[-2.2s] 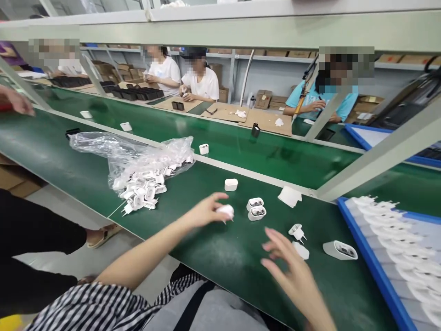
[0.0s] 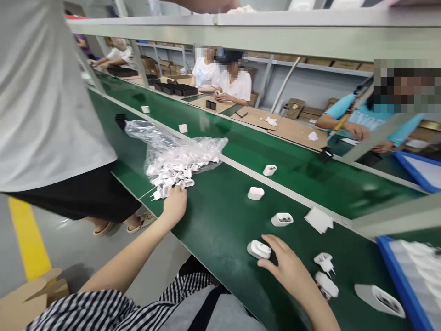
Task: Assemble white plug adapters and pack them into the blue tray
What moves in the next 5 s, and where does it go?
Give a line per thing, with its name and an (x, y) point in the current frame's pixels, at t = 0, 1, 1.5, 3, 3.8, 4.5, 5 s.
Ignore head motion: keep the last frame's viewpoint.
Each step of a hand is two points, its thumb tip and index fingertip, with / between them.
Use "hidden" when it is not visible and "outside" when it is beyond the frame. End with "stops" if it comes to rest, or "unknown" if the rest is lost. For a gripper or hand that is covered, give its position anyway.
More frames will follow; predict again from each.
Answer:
white adapter body: (282, 219) (282, 219) (282, 219) (279, 238) (282, 243) (283, 242) (284, 245)
white adapter body: (270, 170) (295, 182) (284, 218) stops
white two-pin plug cap: hidden (205, 208) (289, 228) (289, 239) (287, 240) (287, 239) (289, 242)
left hand: (182, 195)/(185, 195) (206, 212)/(210, 207) (296, 235)/(295, 226) (286, 243)/(277, 240) (280, 246)/(282, 241) (282, 245)/(288, 236) unknown
right hand: (262, 254)/(261, 239) (293, 182)/(296, 177) (282, 250)/(289, 234) (287, 242)/(289, 240) (289, 244)/(284, 236) (289, 245)/(284, 233) (288, 248)/(284, 247)

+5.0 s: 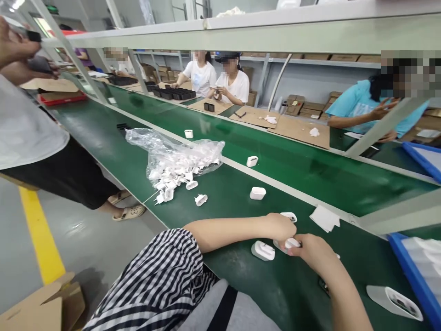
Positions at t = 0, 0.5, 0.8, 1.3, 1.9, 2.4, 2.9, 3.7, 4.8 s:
white adapter body: (252, 161) (252, 161) (252, 161) (252, 161) (252, 161) (252, 161) (314, 190) (311, 222) (313, 214)
white two-pin plug cap: (201, 200) (208, 203) (288, 208) (290, 215) (291, 216) (291, 214) hidden hidden hidden
white two-pin plug cap: (192, 185) (192, 185) (192, 185) (192, 185) (192, 185) (192, 185) (194, 186) (329, 215) (312, 210)
right hand: (292, 248)/(288, 248) (307, 244)/(302, 226) (294, 214)/(286, 201) (290, 219)/(283, 210) (297, 221)/(291, 218) (300, 224)/(288, 211) (315, 192)/(312, 187) (328, 214)/(325, 208) (311, 215)/(309, 212)

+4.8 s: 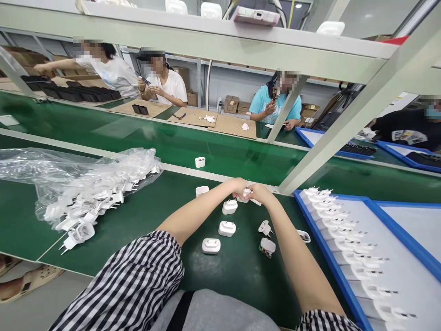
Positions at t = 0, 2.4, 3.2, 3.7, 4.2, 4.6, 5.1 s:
white adapter body: (200, 162) (200, 162) (253, 200) (226, 233) stops
white two-pin plug cap: hidden hidden hidden hidden (166, 201) (229, 228) (233, 230)
left hand: (243, 200)/(241, 197) outside (250, 206)/(254, 195) (148, 198)/(147, 190) (165, 207)/(160, 189) (216, 240)/(215, 217) (230, 239)/(229, 221)
right hand: (246, 196)/(245, 194) (397, 259)/(383, 253) (401, 324)/(387, 294) unknown

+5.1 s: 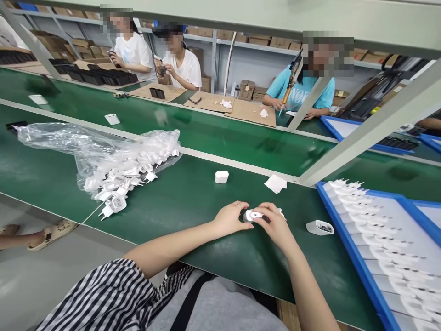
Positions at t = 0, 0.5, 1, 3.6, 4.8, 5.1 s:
white adapter body: (247, 217) (252, 213) (257, 217) (215, 217) stops
white adapter body: (112, 119) (112, 119) (112, 119) (197, 134) (230, 186) (231, 187)
white two-pin plug cap: hidden hidden hidden (251, 199) (241, 193) (246, 188)
left hand: (252, 224)/(249, 207) (253, 218)/(254, 209) (253, 222)/(250, 218) (204, 144)/(205, 141) (239, 200)/(240, 188) (238, 200)/(240, 188)
right hand: (256, 216)/(252, 210) (259, 214)/(254, 207) (260, 216)/(253, 217) (251, 199)/(252, 196) (242, 194)/(239, 191) (245, 189)/(243, 190)

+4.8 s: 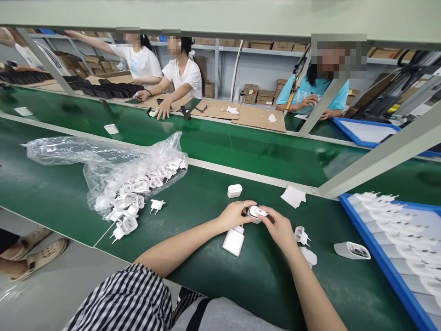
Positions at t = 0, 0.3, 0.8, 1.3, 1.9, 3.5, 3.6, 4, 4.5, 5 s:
white two-pin plug cap: (258, 211) (265, 206) (270, 211) (255, 198) (271, 196) hidden hidden (257, 219) (256, 217) hidden
white two-pin plug cap: (157, 205) (157, 205) (157, 205) (157, 205) (157, 205) (157, 205) (157, 205) (157, 205) (157, 205) (170, 208)
right hand: (260, 214)/(256, 209) (264, 209)/(261, 208) (267, 212)/(269, 207) (270, 205)/(269, 197) (265, 196)/(265, 192) (255, 221)/(255, 222) (255, 221)/(255, 222) (256, 222)/(253, 222) (255, 222)/(251, 222) (258, 224)/(258, 207)

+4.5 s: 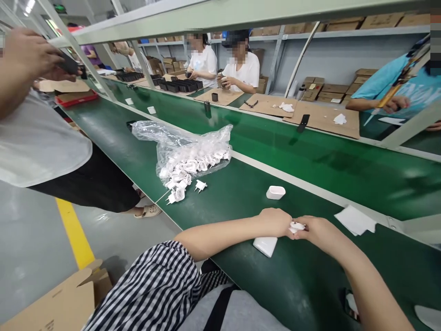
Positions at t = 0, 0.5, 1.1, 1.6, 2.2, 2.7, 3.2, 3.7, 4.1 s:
white adapter body: (200, 122) (200, 122) (200, 122) (283, 136) (313, 277) (319, 288) (319, 283) (318, 281) (316, 280)
white two-pin plug cap: (201, 186) (211, 190) (330, 241) (348, 242) (310, 278) (302, 276) (306, 278) (306, 279) (304, 275)
left hand: (296, 238)/(287, 229) (211, 192)/(215, 189) (325, 239)/(325, 236) (273, 144)/(270, 139) (298, 281)/(301, 259) (298, 280)/(299, 261) (291, 275)/(290, 276) (293, 274)/(289, 275) (294, 278)/(291, 274)
right hand: (296, 230)/(290, 228) (302, 233)/(304, 215) (326, 242)/(326, 226) (348, 245)/(346, 236) (317, 283)/(307, 270) (304, 281)/(301, 264) (307, 284)/(296, 270) (308, 283)/(297, 270) (303, 281)/(296, 270)

